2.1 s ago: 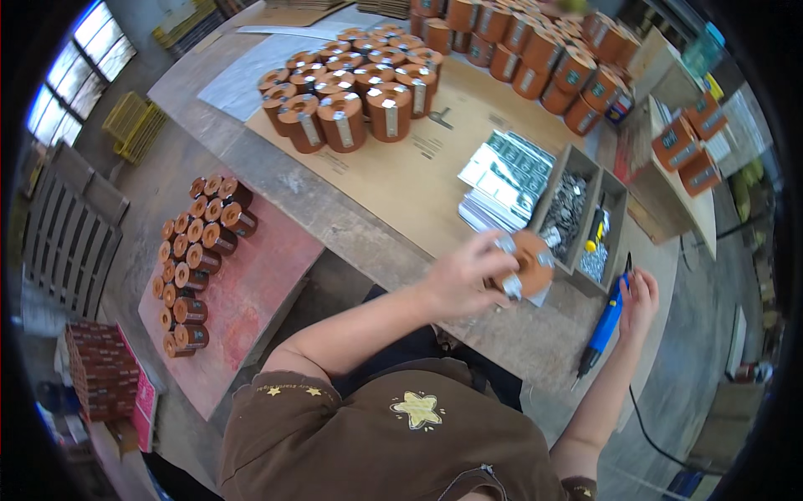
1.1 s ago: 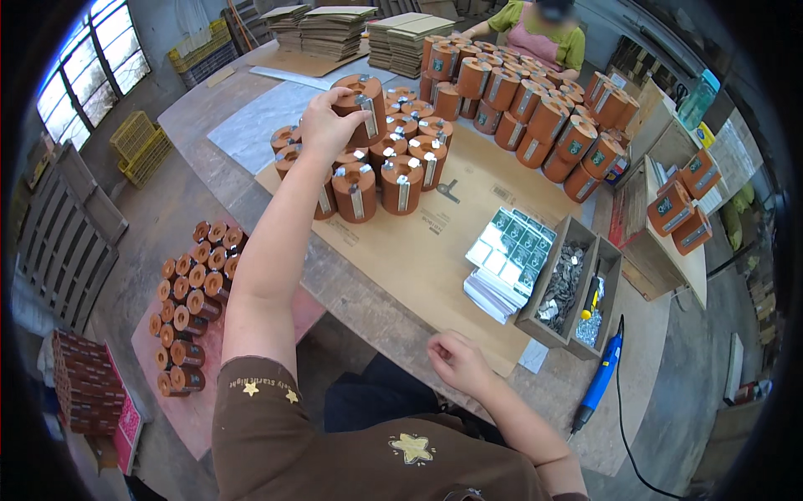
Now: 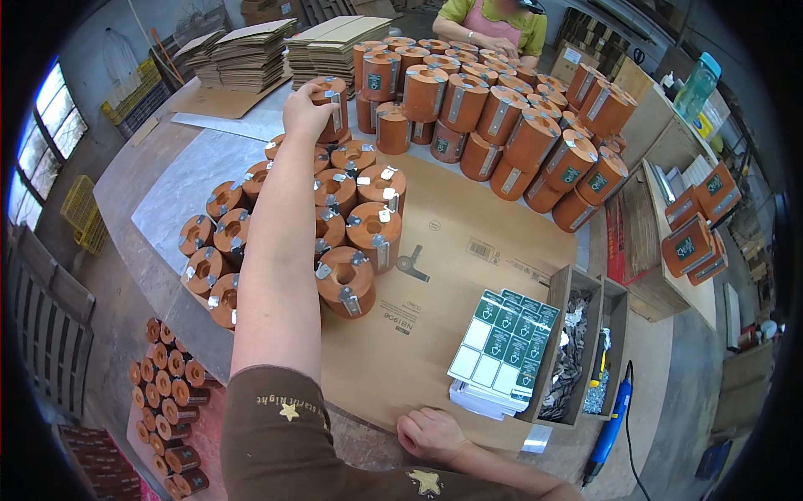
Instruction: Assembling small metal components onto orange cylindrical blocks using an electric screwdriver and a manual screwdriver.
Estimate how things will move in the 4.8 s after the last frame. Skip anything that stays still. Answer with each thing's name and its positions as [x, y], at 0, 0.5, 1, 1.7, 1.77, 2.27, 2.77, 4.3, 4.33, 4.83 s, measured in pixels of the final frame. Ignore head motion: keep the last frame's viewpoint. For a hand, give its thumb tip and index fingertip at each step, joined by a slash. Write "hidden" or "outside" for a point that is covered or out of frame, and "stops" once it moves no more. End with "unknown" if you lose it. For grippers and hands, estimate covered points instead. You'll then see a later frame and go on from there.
orange cylindrical block with metal strips: [202, 373] [202, 373] [202, 373] [202, 373] [202, 373] [202, 373] [202, 373] [201, 366] [202, 366] [220, 381]
left hand: [336, 107]/[318, 92] [336, 107]/[316, 92] [338, 105]/[318, 91] [326, 137]/[299, 107] [320, 158]/[293, 124] [287, 348]/[212, 318] [317, 328]/[231, 315] [223, 371]/[203, 362] [224, 371]/[204, 362] [223, 383]/[215, 381]
right hand: [405, 427]/[408, 427] [405, 427]/[409, 427] [404, 428]/[410, 429] [403, 426]/[410, 427] [404, 425]/[411, 426] [406, 421]/[414, 423] [406, 417]/[413, 421] [421, 406]/[425, 408] [419, 408]/[423, 410] [405, 413]/[412, 415]

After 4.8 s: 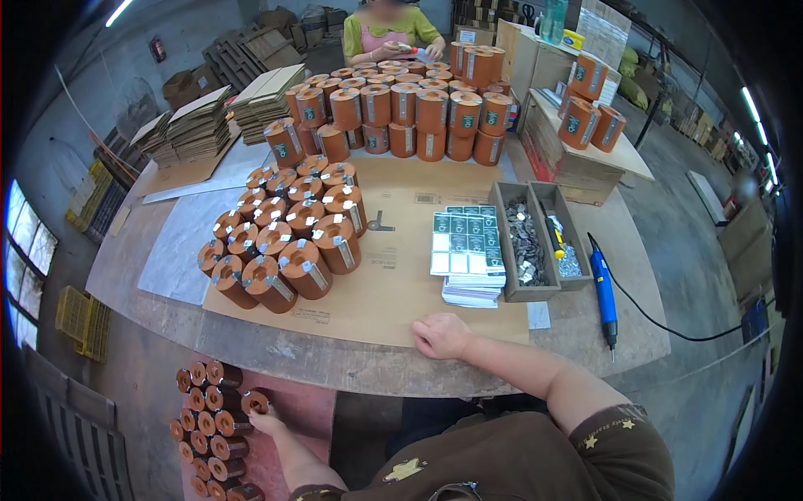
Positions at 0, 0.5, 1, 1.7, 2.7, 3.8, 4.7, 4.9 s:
orange cylindrical block with metal strips: [258, 403] [314, 424] [532, 356] [551, 362] [546, 353] [571, 351] stops
blue electric screwdriver: [605, 297] [605, 297] [605, 297] [599, 291] [611, 321] stops
left hand: [262, 404]/[253, 407] [322, 441]/[304, 435] [526, 386]/[522, 364] [550, 381]/[548, 366] [545, 375]/[540, 354] [561, 263]/[559, 263] stops
right hand: [420, 335]/[426, 333] [424, 336]/[426, 332] [560, 322]/[560, 317] [592, 298]/[607, 278] [622, 306]/[607, 300] [611, 312]/[600, 305] stops

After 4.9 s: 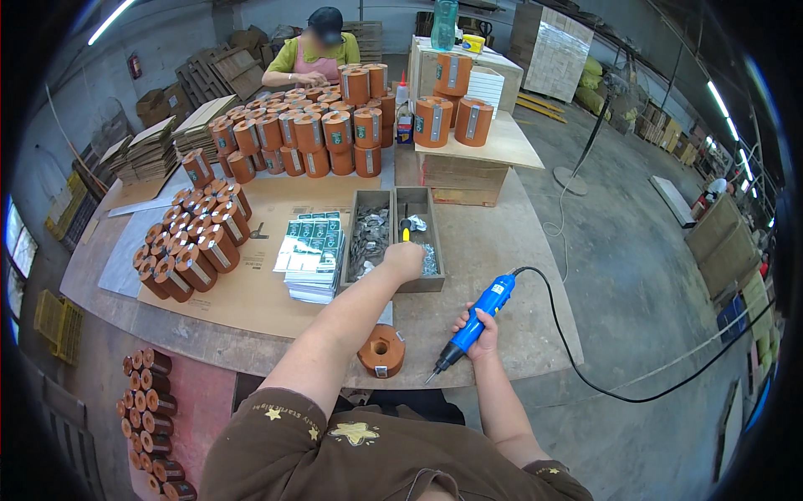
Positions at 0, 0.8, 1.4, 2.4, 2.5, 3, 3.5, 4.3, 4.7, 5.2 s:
blue electric screwdriver: [476, 323] [519, 300] [513, 334] [576, 361] [583, 362] [617, 371] [527, 347] [498, 355] [517, 353] [545, 362]
small silver screw: hidden hidden [379, 341] hidden hidden hidden [398, 364] [384, 359] [382, 357] [409, 354]
left hand: [414, 264]/[418, 262] [372, 294]/[376, 288] [373, 339]/[382, 345] [369, 339]/[373, 348] [371, 341]/[375, 350] [389, 361]/[390, 367] [389, 363]/[396, 362] [378, 354]/[384, 361] [384, 319]/[392, 312] [370, 244]/[372, 237]
right hand: [478, 311]/[470, 305] [535, 286]/[525, 266] [544, 336]/[545, 284] [509, 371]/[542, 316] [510, 376]/[545, 320] [530, 403]/[558, 332] [548, 346]/[548, 296] [519, 368]/[531, 290] [542, 362]/[550, 290] [566, 375]/[583, 311]

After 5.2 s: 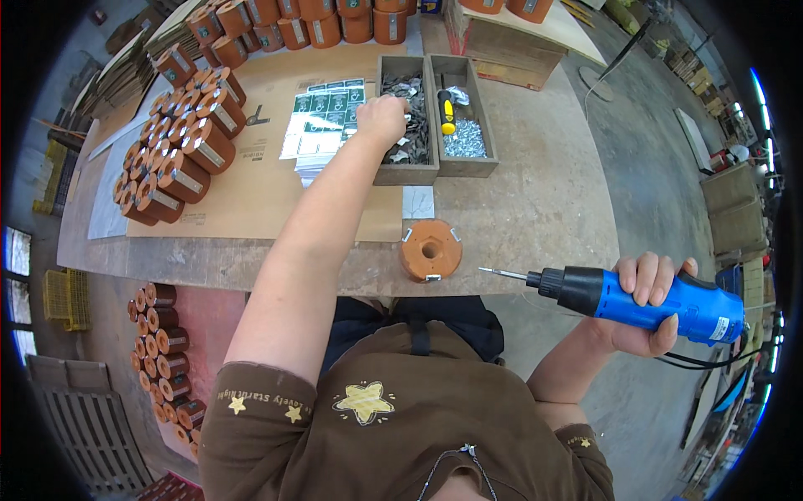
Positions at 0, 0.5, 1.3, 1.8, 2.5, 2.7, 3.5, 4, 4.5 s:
blue electric screwdriver: [640, 299] [643, 304] [611, 302] [598, 294] [558, 276] [546, 272] [518, 266] [514, 263] [506, 257]
small silver screw: [486, 269] [501, 269] [462, 279] [449, 277] [425, 268] [418, 266] [400, 265] [397, 266] [393, 264]
left hand: [403, 118]/[404, 110] [403, 119]/[400, 111] [431, 272]/[435, 262] [426, 283]/[432, 262] stops
right hand: [672, 327]/[696, 257] [675, 332]/[696, 267] [661, 332]/[678, 254] [644, 320]/[660, 235] [555, 285]/[591, 196] [532, 276]/[574, 189] [495, 285]/[524, 185] [478, 268]/[526, 187] [466, 262]/[512, 184]

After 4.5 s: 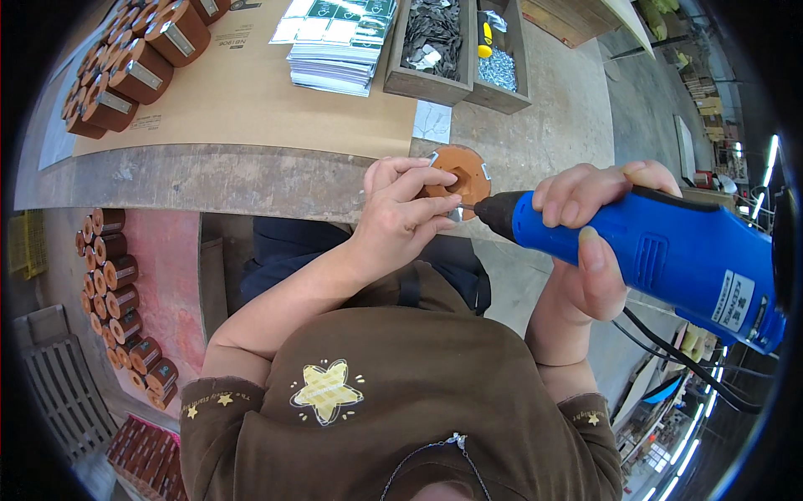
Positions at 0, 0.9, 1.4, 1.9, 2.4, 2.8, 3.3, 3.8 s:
blue electric screwdriver: [629, 243] [643, 251] [653, 273] [649, 272] [646, 270] [652, 260] [577, 160] [528, 140]
right hand: [585, 234]/[643, 157] [644, 253]/[684, 167] [670, 284]/[706, 213] unknown

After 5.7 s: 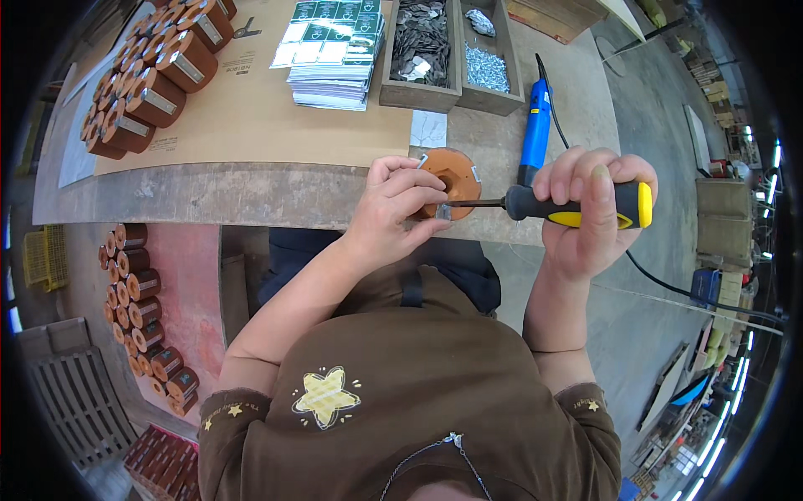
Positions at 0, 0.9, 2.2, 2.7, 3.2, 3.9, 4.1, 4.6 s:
yellow and black manual screwdriver: [577, 204] [559, 224] [529, 29] [499, 67] stops
right hand: [596, 178]/[620, 172] [532, 224]/[577, 191] [536, 15]/[536, 17] [519, 53]/[520, 41] [481, 195]/[485, 185] [454, 227]/[463, 200] [442, 226]/[455, 198] [442, 221]/[451, 203]

